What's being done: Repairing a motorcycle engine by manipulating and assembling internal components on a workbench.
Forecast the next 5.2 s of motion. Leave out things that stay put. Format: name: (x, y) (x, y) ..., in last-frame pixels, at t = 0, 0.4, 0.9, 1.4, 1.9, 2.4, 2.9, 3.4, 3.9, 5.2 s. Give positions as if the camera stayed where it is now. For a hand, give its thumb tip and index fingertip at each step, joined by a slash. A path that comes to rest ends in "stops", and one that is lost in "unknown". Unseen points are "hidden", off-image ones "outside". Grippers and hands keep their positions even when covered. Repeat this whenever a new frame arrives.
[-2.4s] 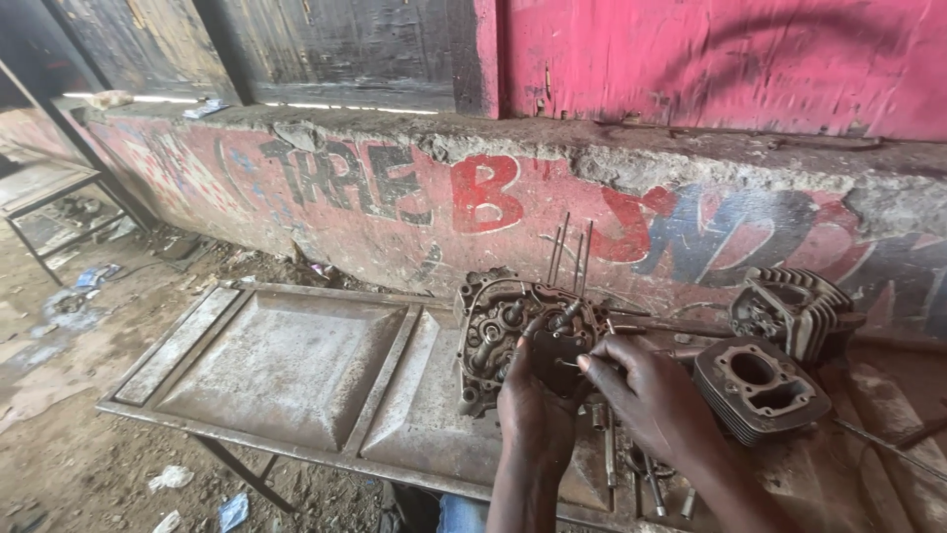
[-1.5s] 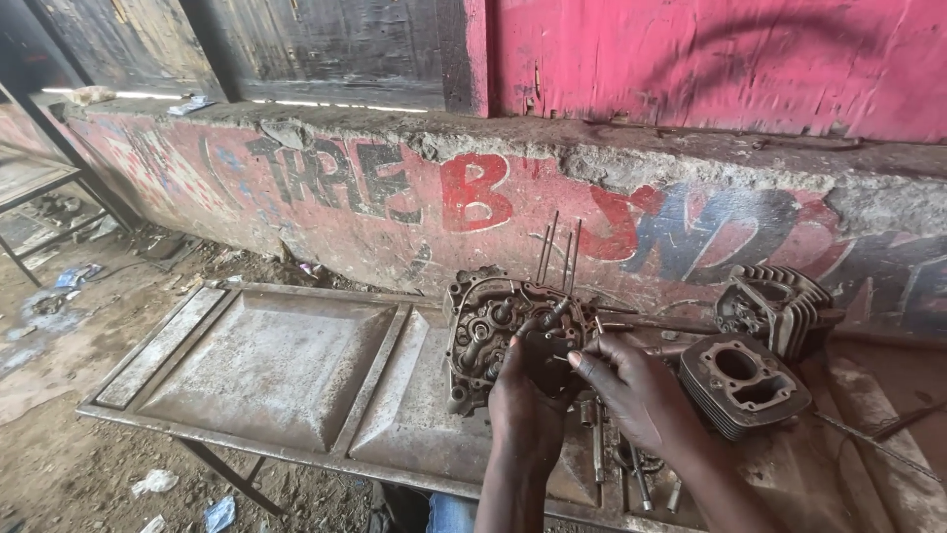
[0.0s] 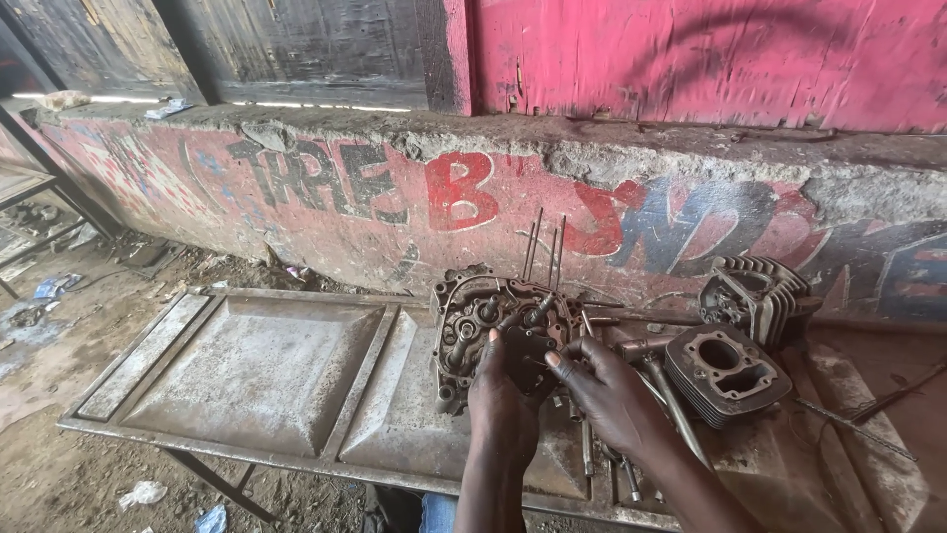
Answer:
small dark oil pump with flat metal backplate: (527, 357) (529, 360) (533, 362) (537, 363) (538, 364) (538, 366) (538, 368) (540, 372) stops
left hand: (491, 333)/(529, 329) (498, 336)/(522, 331) (503, 337)/(524, 329) (526, 341)/(526, 328) (533, 347)/(533, 332) (532, 348)/(534, 333) (536, 355)/(531, 334) (536, 351)/(537, 337) (514, 336)/(540, 326) (516, 345)/(526, 338)
right hand: (554, 359)/(557, 372) (548, 375)/(553, 374) (544, 378)/(553, 389) (549, 378)/(550, 377) (551, 377)/(556, 390) (553, 382)/(565, 374) (554, 382)/(566, 379) (550, 382)/(565, 383) (566, 372)/(566, 377) (553, 378)/(562, 380)

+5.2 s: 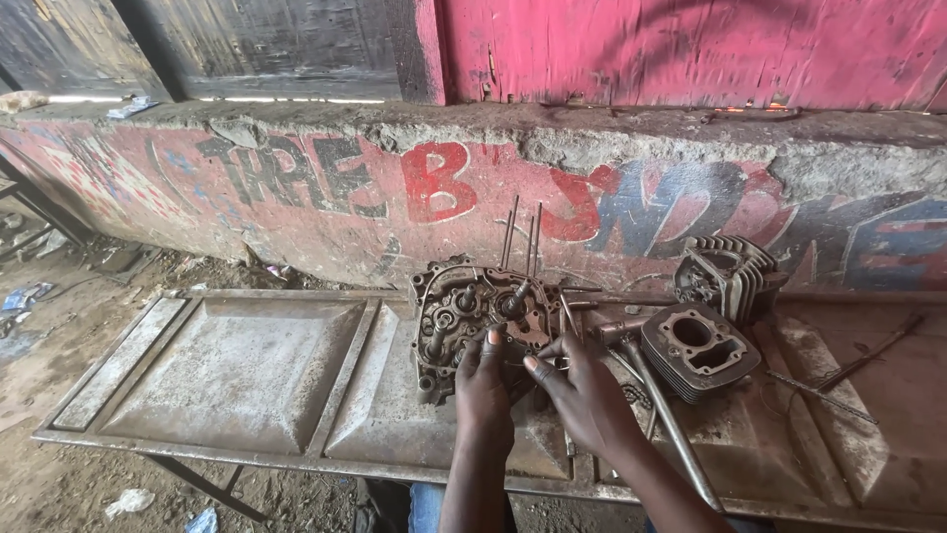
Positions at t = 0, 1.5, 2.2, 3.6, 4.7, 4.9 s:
small dark oil pump with flat metal backplate: (515, 364) (513, 329) (576, 315) (534, 323) (527, 329) (525, 329)
left hand: (493, 334)/(504, 326) (480, 308)/(517, 297) (479, 331)/(479, 314) (532, 337)/(534, 347) (524, 356)/(502, 308) (531, 353)/(516, 317)
right hand: (531, 365)/(541, 366) (531, 336)/(554, 317) (587, 309)/(599, 312) (554, 320)/(554, 321) (535, 324)/(540, 317) (535, 319)/(538, 316)

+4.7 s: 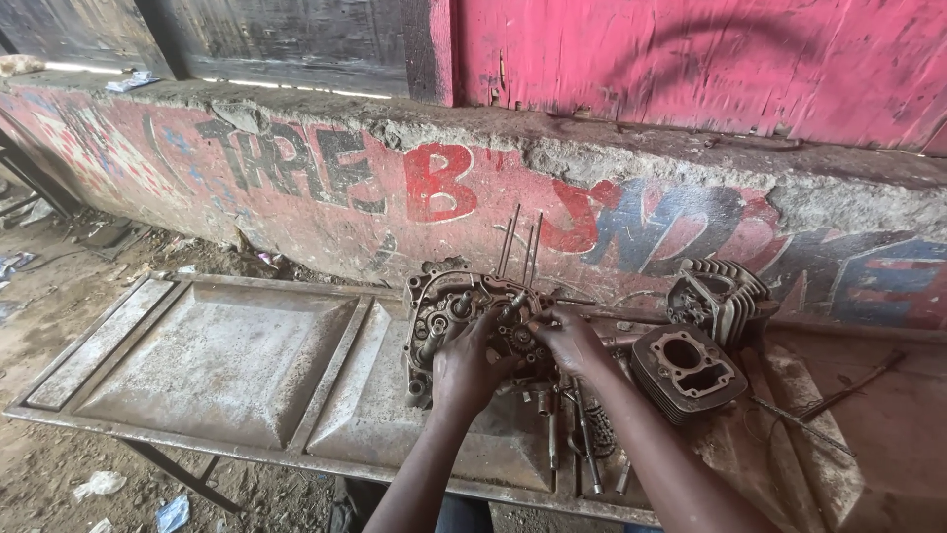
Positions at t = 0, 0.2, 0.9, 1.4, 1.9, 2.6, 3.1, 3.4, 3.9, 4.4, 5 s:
short silver socket: (545, 401) (545, 401) (545, 401) (545, 401) (545, 401) (545, 401) (545, 401) (545, 401) (545, 401) (536, 397) (567, 336)
long thin steel rod tool: (583, 422) (583, 422) (583, 422) (583, 422) (583, 422) (583, 422) (583, 422) (584, 406) (597, 387) stops
left hand: (517, 363)/(499, 313) (525, 360)/(513, 324) (520, 363)/(507, 324) (510, 348)/(504, 328) (498, 337)/(504, 329) (503, 335)/(505, 333) (500, 336)/(499, 330) (499, 335)/(500, 326) (502, 341)/(500, 326) (502, 348)/(500, 327) (521, 360)/(499, 325)
right hand: (530, 331)/(535, 324) (531, 327)/(534, 324) (546, 348)/(546, 334) (536, 354)/(540, 320) (537, 351)/(539, 329) (550, 311)/(552, 314) (568, 387)/(563, 363) (581, 377)/(577, 392) (594, 381)/(590, 356) (535, 400)/(548, 411) (581, 342)/(580, 321)

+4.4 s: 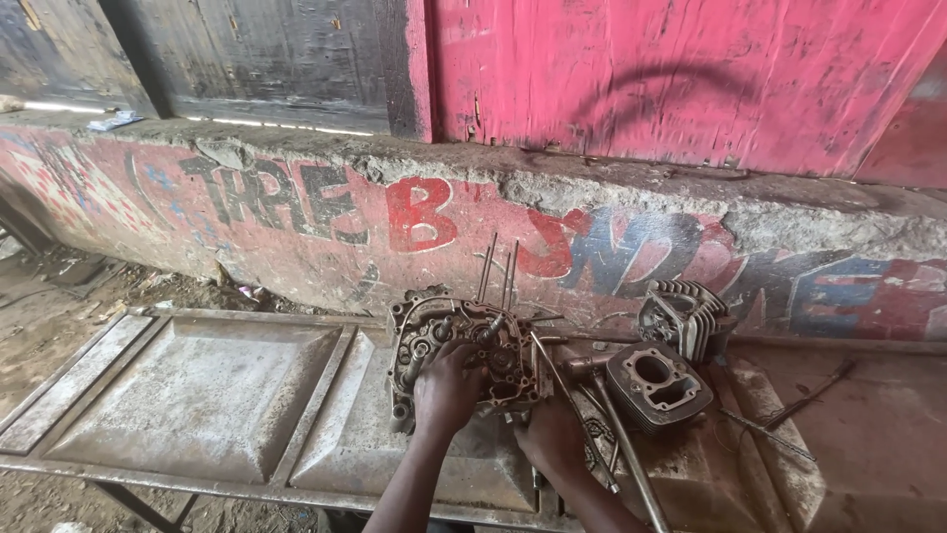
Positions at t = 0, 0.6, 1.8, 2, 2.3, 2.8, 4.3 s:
small dark oil pump with flat metal backplate: (502, 360) (501, 359) (479, 354) (478, 354) (498, 359) (499, 360) (487, 359)
short silver socket: (516, 417) (542, 355) (482, 339) (481, 339) (529, 316) (523, 331) (493, 334)
left hand: (481, 370)/(479, 349) (499, 381)/(477, 348) (474, 372)/(459, 327) (470, 371)/(461, 331) (495, 380)/(487, 336) (490, 379)/(490, 337) (491, 386)/(460, 329)
right hand: (516, 421)/(529, 431) (555, 361)/(553, 341) (492, 350)/(488, 322) (490, 355)/(480, 325) (536, 320)/(544, 298) (530, 337)/(528, 314) (502, 341)/(503, 316)

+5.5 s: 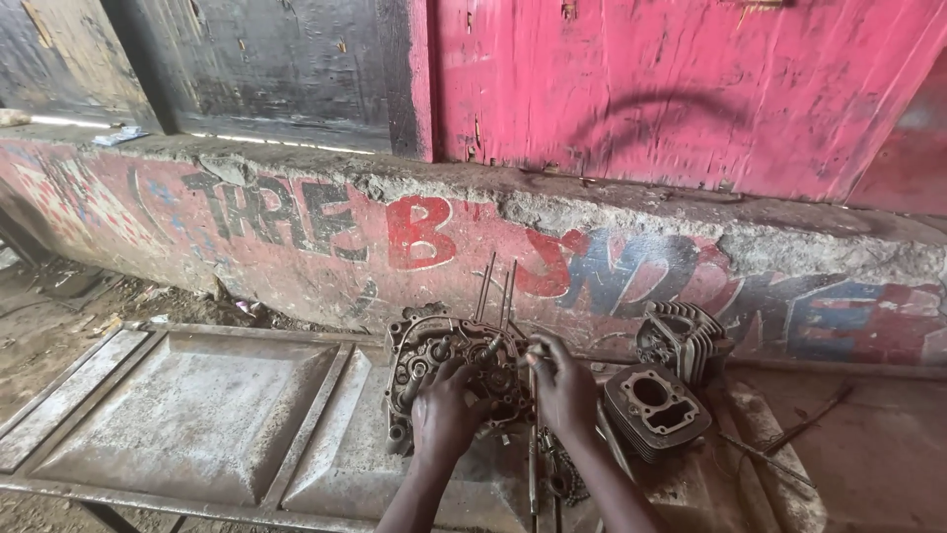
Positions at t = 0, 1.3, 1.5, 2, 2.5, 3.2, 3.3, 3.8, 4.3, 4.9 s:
short silver socket: (534, 351) (499, 358) (529, 379) (508, 396) (521, 390) hidden hidden hidden hidden hidden
left hand: (490, 406)/(483, 364) (493, 401)/(474, 363) (485, 393)/(482, 363) (475, 378)/(481, 367) (474, 379)/(479, 369) (500, 409)/(490, 359) (490, 410)/(486, 361) (502, 401)/(492, 377) (474, 383)/(479, 375) (483, 386)/(478, 370)
right hand: (536, 354)/(536, 335) (504, 359)/(500, 335) (537, 381)/(538, 353) (500, 410)/(502, 383) (522, 400)/(522, 372) (569, 404)/(565, 405) (546, 401)/(546, 392) (520, 393)/(524, 382) stops

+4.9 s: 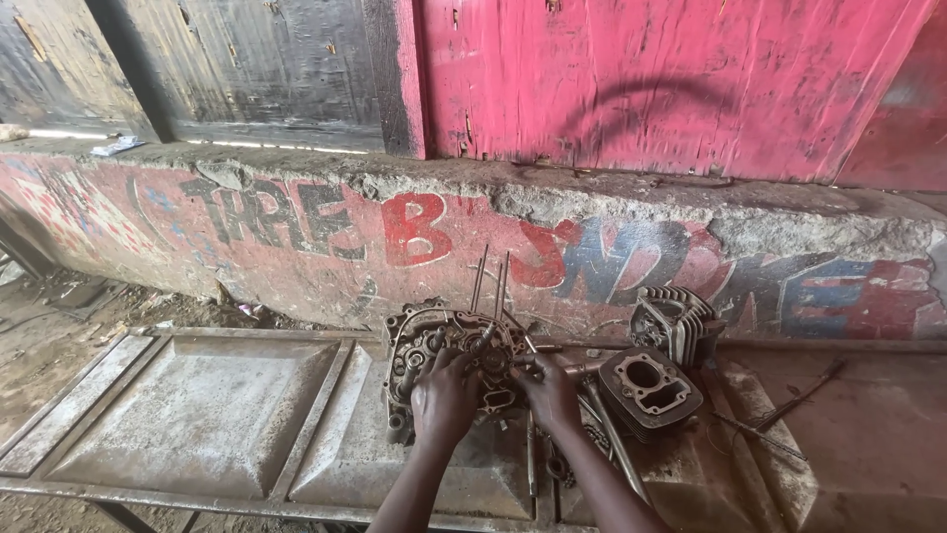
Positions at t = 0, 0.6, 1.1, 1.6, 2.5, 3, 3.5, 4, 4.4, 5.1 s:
left hand: (477, 373)/(473, 358) (472, 366)/(473, 363) (465, 360)/(482, 357) (469, 366)/(479, 355) (474, 368)/(482, 359) (468, 372)/(481, 352) (489, 391)/(476, 349) (490, 368)/(494, 338) (479, 347)/(485, 339) (482, 350)/(481, 334)
right hand: (514, 373)/(518, 363) (509, 368)/(514, 358) (510, 372)/(514, 369) (501, 359)/(505, 345) (493, 396)/(514, 346) (511, 387)/(517, 343) (504, 388)/(516, 327) (521, 363)/(514, 357) (527, 365)/(519, 368) (506, 372)/(508, 345)

